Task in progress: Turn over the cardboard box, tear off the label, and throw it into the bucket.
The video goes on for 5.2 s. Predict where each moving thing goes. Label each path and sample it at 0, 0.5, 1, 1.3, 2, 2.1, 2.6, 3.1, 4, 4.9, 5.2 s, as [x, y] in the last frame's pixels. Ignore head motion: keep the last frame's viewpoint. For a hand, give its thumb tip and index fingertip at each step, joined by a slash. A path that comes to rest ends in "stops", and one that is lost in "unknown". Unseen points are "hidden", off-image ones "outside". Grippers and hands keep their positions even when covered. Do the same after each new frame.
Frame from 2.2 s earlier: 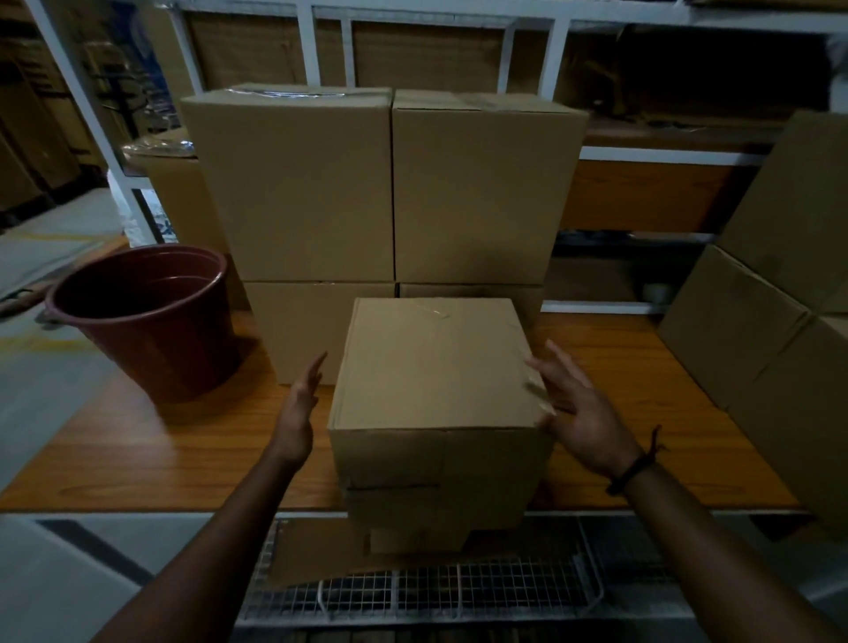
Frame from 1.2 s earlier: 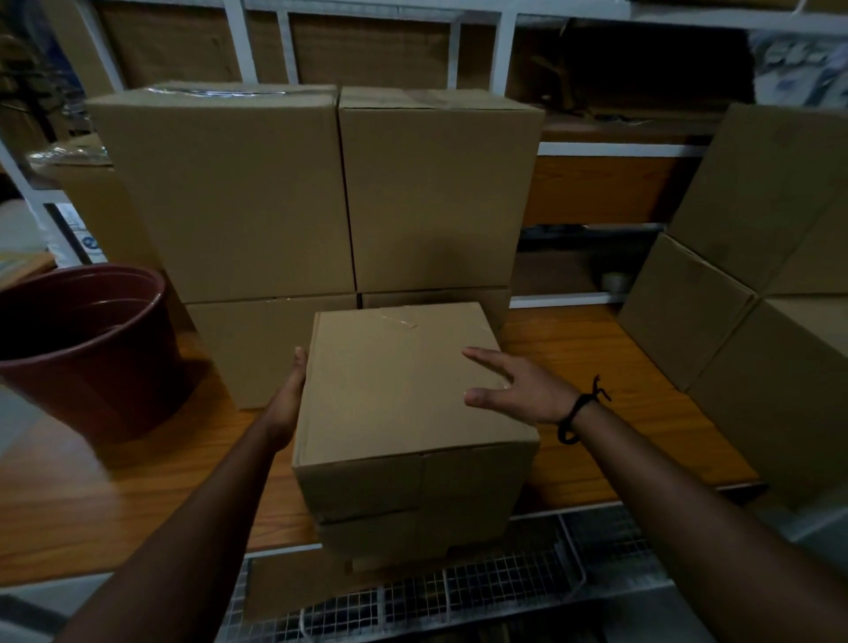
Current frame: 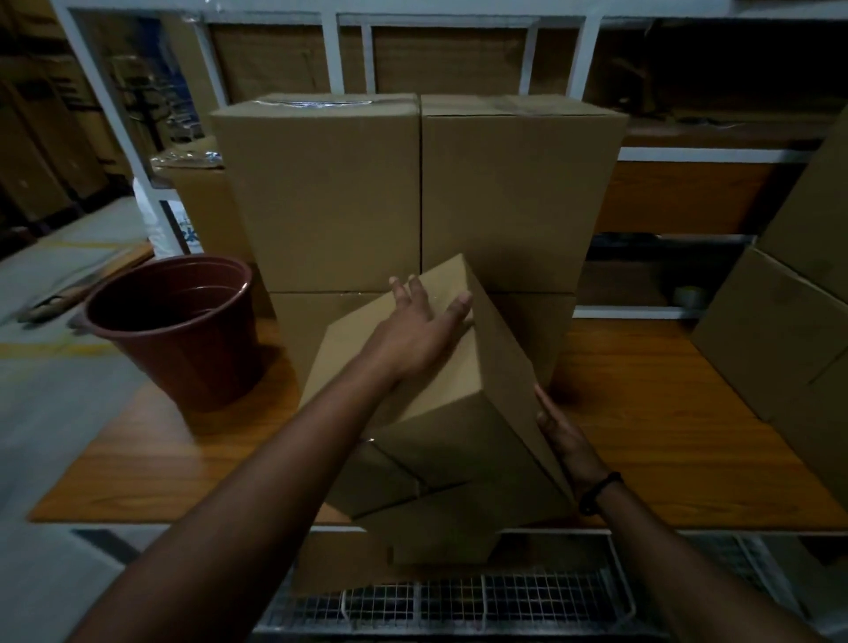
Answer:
brown cardboard box: [437, 404] [484, 422] [487, 431] [492, 432] [490, 428] [489, 429] stops
left hand: [466, 296]/[414, 277] [532, 373]/[501, 323] [541, 365]/[511, 339] [480, 351]/[476, 327] [485, 389]/[482, 359] [485, 390]/[482, 359] [487, 389]/[482, 358] [486, 388]/[481, 356] [485, 388]/[480, 359] [488, 398]/[462, 378] [494, 405]/[460, 389]
right hand: [536, 414]/[534, 382] [573, 348]/[554, 334] [559, 380]/[561, 345] [526, 365]/[517, 319] [503, 366]/[501, 341] [507, 367]/[503, 340] [515, 368]/[511, 353] [521, 364]/[520, 356] [504, 359]/[492, 340] [497, 375]/[495, 350] [496, 376]/[494, 351]

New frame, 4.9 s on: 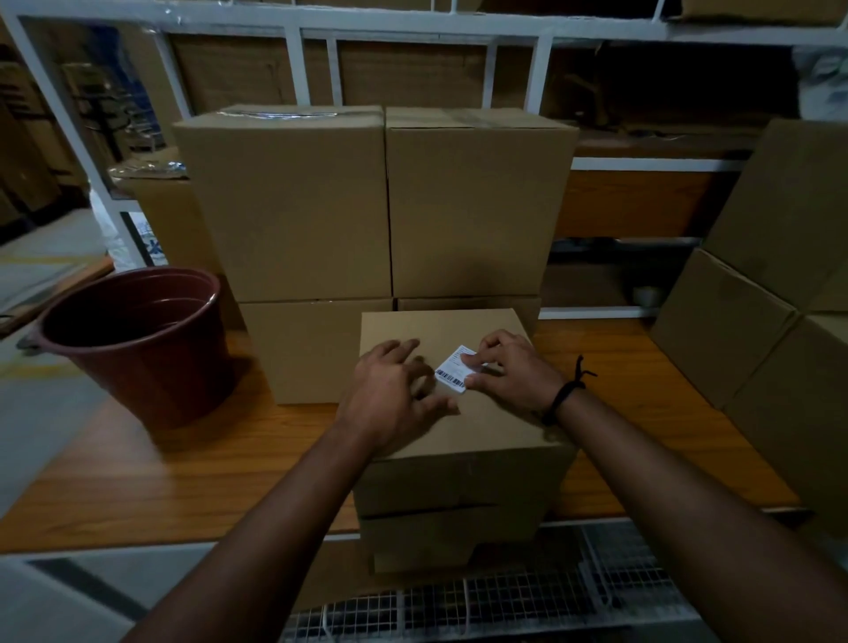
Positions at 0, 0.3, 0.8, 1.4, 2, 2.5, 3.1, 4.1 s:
left hand: [458, 397]/[434, 380] [463, 403]/[433, 390] [468, 420]/[451, 383] [435, 412]/[431, 392] stops
right hand: [467, 376]/[465, 352] [467, 376]/[464, 352] [468, 377]/[463, 355] [489, 358]/[473, 348] [471, 373]/[461, 347] [472, 374]/[462, 348] [475, 371]/[480, 340] [475, 367]/[464, 335]

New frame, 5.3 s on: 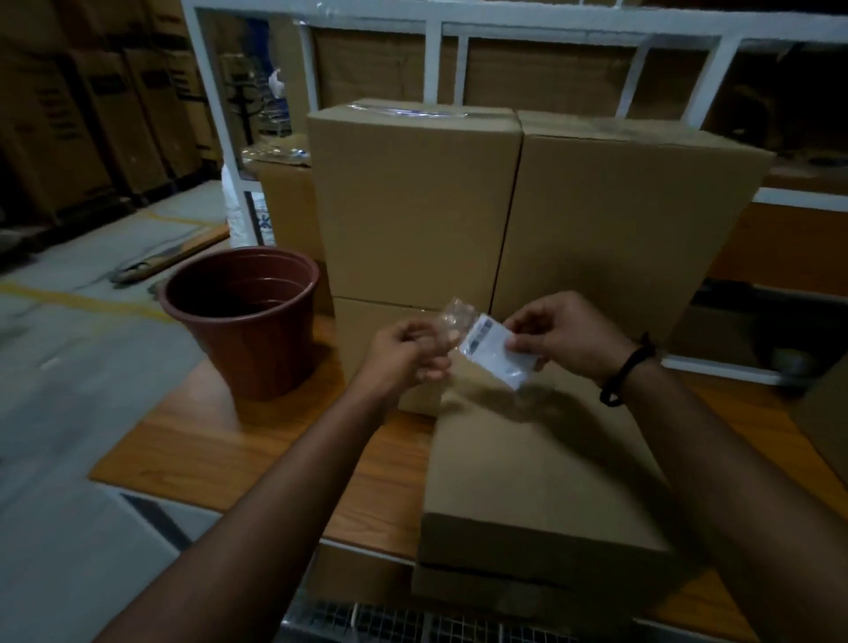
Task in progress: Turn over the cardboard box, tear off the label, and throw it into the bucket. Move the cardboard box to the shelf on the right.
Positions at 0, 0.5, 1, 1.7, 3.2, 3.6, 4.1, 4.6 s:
brown cardboard box: [556, 497] [556, 497] [556, 497] [556, 497] [541, 471] [544, 474] [549, 471] [550, 469]
white barcode label: [497, 350] [307, 316] [245, 286] hidden hidden hidden hidden hidden
left hand: [459, 338]/[450, 329] [283, 316]/[287, 321] [193, 328]/[198, 306] [309, 341]/[316, 316] [492, 453]/[506, 418] [489, 452]/[504, 419] stops
right hand: [508, 345]/[502, 334] [322, 323]/[324, 313] [244, 280]/[259, 275] [342, 291]/[344, 291] [539, 413]/[517, 401] [535, 412]/[514, 406] stops

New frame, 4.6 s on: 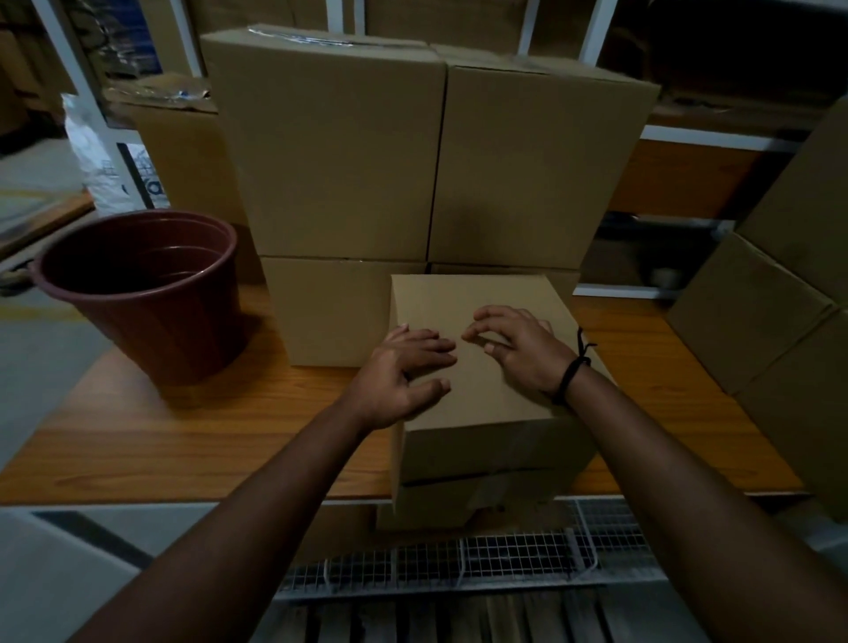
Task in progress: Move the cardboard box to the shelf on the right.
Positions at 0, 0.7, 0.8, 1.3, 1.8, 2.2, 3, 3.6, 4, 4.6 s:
brown cardboard box: [493, 394] [491, 396] [493, 396] [496, 401] [496, 402] [507, 407] [535, 426] [504, 434] [511, 438] [620, 458]
left hand: [446, 376]/[453, 352] [446, 376]/[453, 351] [447, 377]/[454, 352] [447, 376]/[455, 351] [444, 374]/[455, 350] [416, 403]/[398, 340] [461, 438]/[450, 363] [435, 347]/[432, 322] [422, 371]/[417, 329] [569, 386]/[553, 342]
right hand: [484, 344]/[461, 337] [495, 369]/[481, 339] [507, 386]/[484, 356] [514, 333]/[503, 306] [560, 371]/[544, 368] [586, 443]/[618, 376] [615, 384]/[649, 313] [561, 334]/[564, 312] [580, 381]/[576, 349] [699, 418]/[704, 381]

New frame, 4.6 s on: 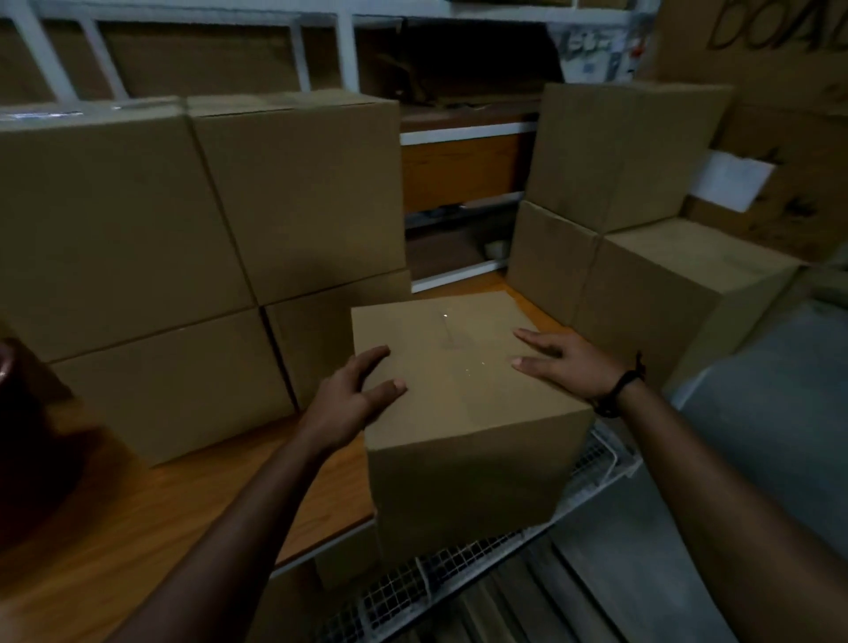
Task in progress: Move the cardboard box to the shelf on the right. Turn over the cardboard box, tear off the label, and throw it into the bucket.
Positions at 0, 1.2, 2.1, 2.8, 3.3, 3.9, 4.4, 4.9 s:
brown cardboard box: [466, 418] [695, 212] [687, 211] [672, 209] [671, 210] [652, 196] stops
left hand: [404, 375]/[386, 341] [727, 50]/[679, 65] [768, 92]/[737, 92] [806, 184]/[757, 117] [797, 215]/[778, 148] [707, 253]/[688, 215] [477, 251]/[436, 210] [295, 192]/[236, 110]
right hand: [511, 359]/[512, 328] outside [845, 95]/[830, 93] [846, 129]/[829, 105] [813, 194]/outside [726, 264]/[741, 220] [552, 249]/[553, 202] [386, 192]/[400, 106]

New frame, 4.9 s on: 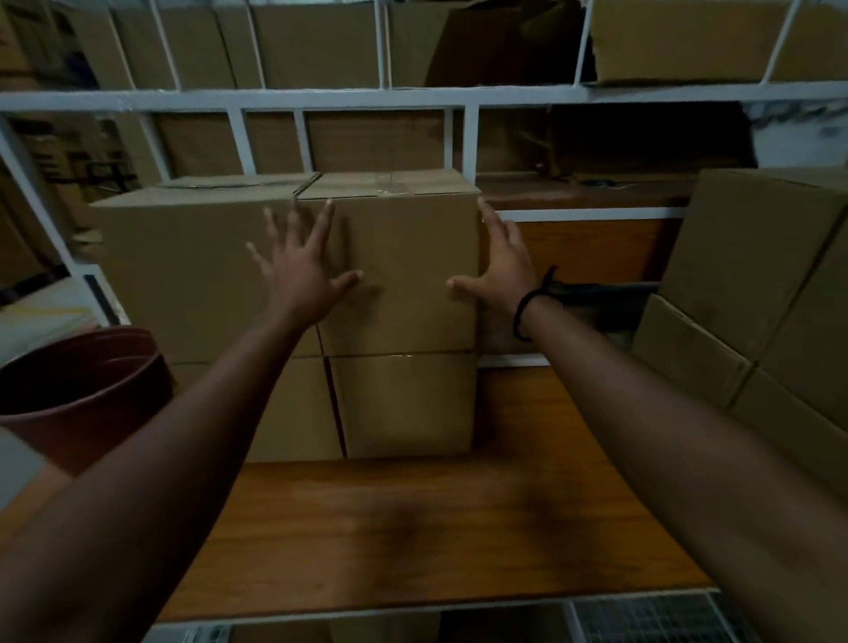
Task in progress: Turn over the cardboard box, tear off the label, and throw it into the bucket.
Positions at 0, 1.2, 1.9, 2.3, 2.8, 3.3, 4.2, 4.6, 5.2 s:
brown cardboard box: [395, 265] [426, 269] [589, 318] [675, 375] [585, 463] [505, 486] [494, 486] [493, 487] [475, 493]
left hand: [361, 271]/[325, 199] [385, 240]/[350, 189] [554, 310]/[522, 234] [664, 400]/[636, 321] [562, 498]/[530, 426] [461, 538]/[432, 476] [431, 475]/[415, 436] [426, 474]/[413, 435] [403, 475]/[398, 440]
right hand: [451, 280]/[484, 199] [472, 241]/[497, 185] [706, 325]/[746, 241] outside [707, 502]/[714, 419] [603, 539]/[612, 465] [566, 457]/[569, 418] [557, 465]/[565, 417] [540, 480]/[553, 427]

